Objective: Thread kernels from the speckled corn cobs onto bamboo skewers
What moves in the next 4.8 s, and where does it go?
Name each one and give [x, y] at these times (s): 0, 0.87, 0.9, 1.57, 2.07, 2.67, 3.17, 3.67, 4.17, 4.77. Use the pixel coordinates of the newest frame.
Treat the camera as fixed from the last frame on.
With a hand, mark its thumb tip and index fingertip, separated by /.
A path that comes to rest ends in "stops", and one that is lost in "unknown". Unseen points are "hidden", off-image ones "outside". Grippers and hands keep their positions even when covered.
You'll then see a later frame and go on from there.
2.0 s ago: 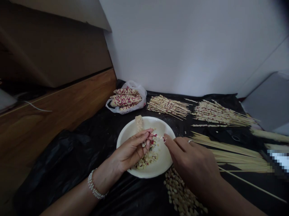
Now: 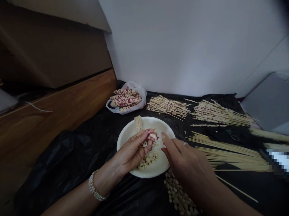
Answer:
bamboo skewer: [190, 160] [169, 149] [169, 148] [176, 125] [184, 139] [181, 105] [170, 109] hidden hidden hidden
handful of corn kernels: [148, 142] hidden hidden [135, 121] [146, 132] [143, 127] hidden hidden hidden [145, 137]
left hand: [148, 132]/[150, 130] [136, 116]/[141, 114] [136, 115]/[141, 113] [135, 112]/[139, 110] [149, 121]/[153, 120] [147, 133]/[149, 117] [147, 124]/[150, 120] [139, 128]/[144, 122] [148, 121]/[154, 126] [151, 133]/[156, 128]
right hand: [173, 149]/[164, 135] [174, 155]/[165, 153] [175, 153]/[167, 150] [187, 131]/[182, 126] [177, 143]/[172, 123] [181, 109]/[181, 104] [174, 108]/[175, 103] [201, 183]/[196, 185] [194, 142]/[188, 140] [205, 145]/[201, 145]

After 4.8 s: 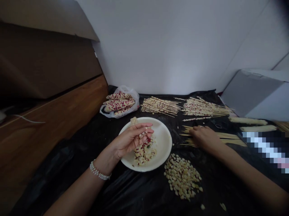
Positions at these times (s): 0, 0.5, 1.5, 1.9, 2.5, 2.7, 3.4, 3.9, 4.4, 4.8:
bamboo skewer: hidden hidden [166, 148] [166, 149] [165, 150] [164, 152] [164, 155] [175, 139] [182, 133] [183, 133]
left hand: [147, 130]/[151, 125] [145, 128]/[147, 124] [144, 126]/[145, 122] [144, 126]/[146, 123] [144, 125]/[147, 124] [143, 124]/[145, 124] [143, 127]/[145, 125] [141, 140]/[148, 123] [141, 125]/[148, 125] [146, 130]/[149, 125]
right hand: [196, 135]/[193, 137] [192, 130]/[192, 134] [156, 138]/[148, 138] [156, 139]/[148, 139] [154, 138]/[148, 140] [153, 142]/[148, 140] [153, 143]/[148, 147] [162, 132]/[159, 136] [169, 129]/[163, 130] [170, 132]/[166, 134]

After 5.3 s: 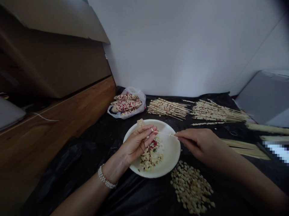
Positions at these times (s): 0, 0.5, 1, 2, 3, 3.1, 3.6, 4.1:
bamboo skewer: [194, 140] [197, 141] [200, 142] [203, 152] [204, 159] [203, 157] [201, 156] [197, 157]
right hand: [180, 139]/[174, 141] [181, 139]/[175, 141] [181, 140]/[178, 144] [181, 144]/[173, 141] [184, 152]/[172, 140] [183, 150]/[172, 139] [181, 148]/[172, 139] [181, 151]/[169, 140]

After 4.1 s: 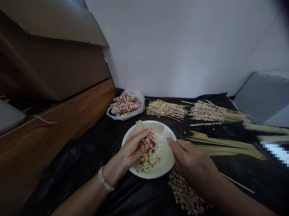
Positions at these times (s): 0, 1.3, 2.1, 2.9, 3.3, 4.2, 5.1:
bamboo skewer: [194, 157] [194, 147] [203, 149] [204, 149] [204, 149] [204, 149] [199, 155]
right hand: [178, 151]/[167, 140] [175, 142]/[174, 146] [182, 143]/[177, 148] [182, 142]/[176, 145] [181, 143]/[176, 147] [181, 144]/[174, 146] [179, 147]/[176, 155]

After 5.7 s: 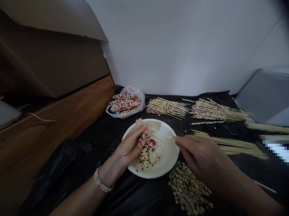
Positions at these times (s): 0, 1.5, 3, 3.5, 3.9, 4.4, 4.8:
bamboo skewer: [203, 154] [201, 156] [196, 153] [197, 150] [200, 149] [184, 136] [179, 139]
left hand: [145, 128]/[146, 126] [148, 132]/[147, 128] [149, 148]/[156, 130] [148, 130]/[156, 133] [157, 140]/[166, 138] [157, 138]/[162, 140] unknown
right hand: [181, 145]/[177, 152] [180, 148]/[176, 155] [176, 145]/[175, 151] [178, 142]/[177, 149] [179, 140]/[177, 147] [177, 135]/[176, 137] [174, 136]/[172, 131]

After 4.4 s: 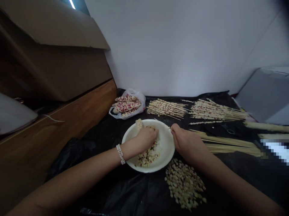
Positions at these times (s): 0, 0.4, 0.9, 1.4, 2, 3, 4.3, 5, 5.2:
bamboo skewer: [178, 134] [175, 138] [170, 134] [170, 132] [172, 135] [189, 135] [187, 139] stops
handful of corn kernels: hidden hidden hidden hidden [147, 130] [142, 131] stops
right hand: [172, 133]/[172, 136] [170, 135]/[169, 130] [170, 135]/[168, 130] [170, 133]/[167, 129] [170, 133]/[169, 126] [175, 132]/[170, 133] [172, 133]/[171, 140] stops

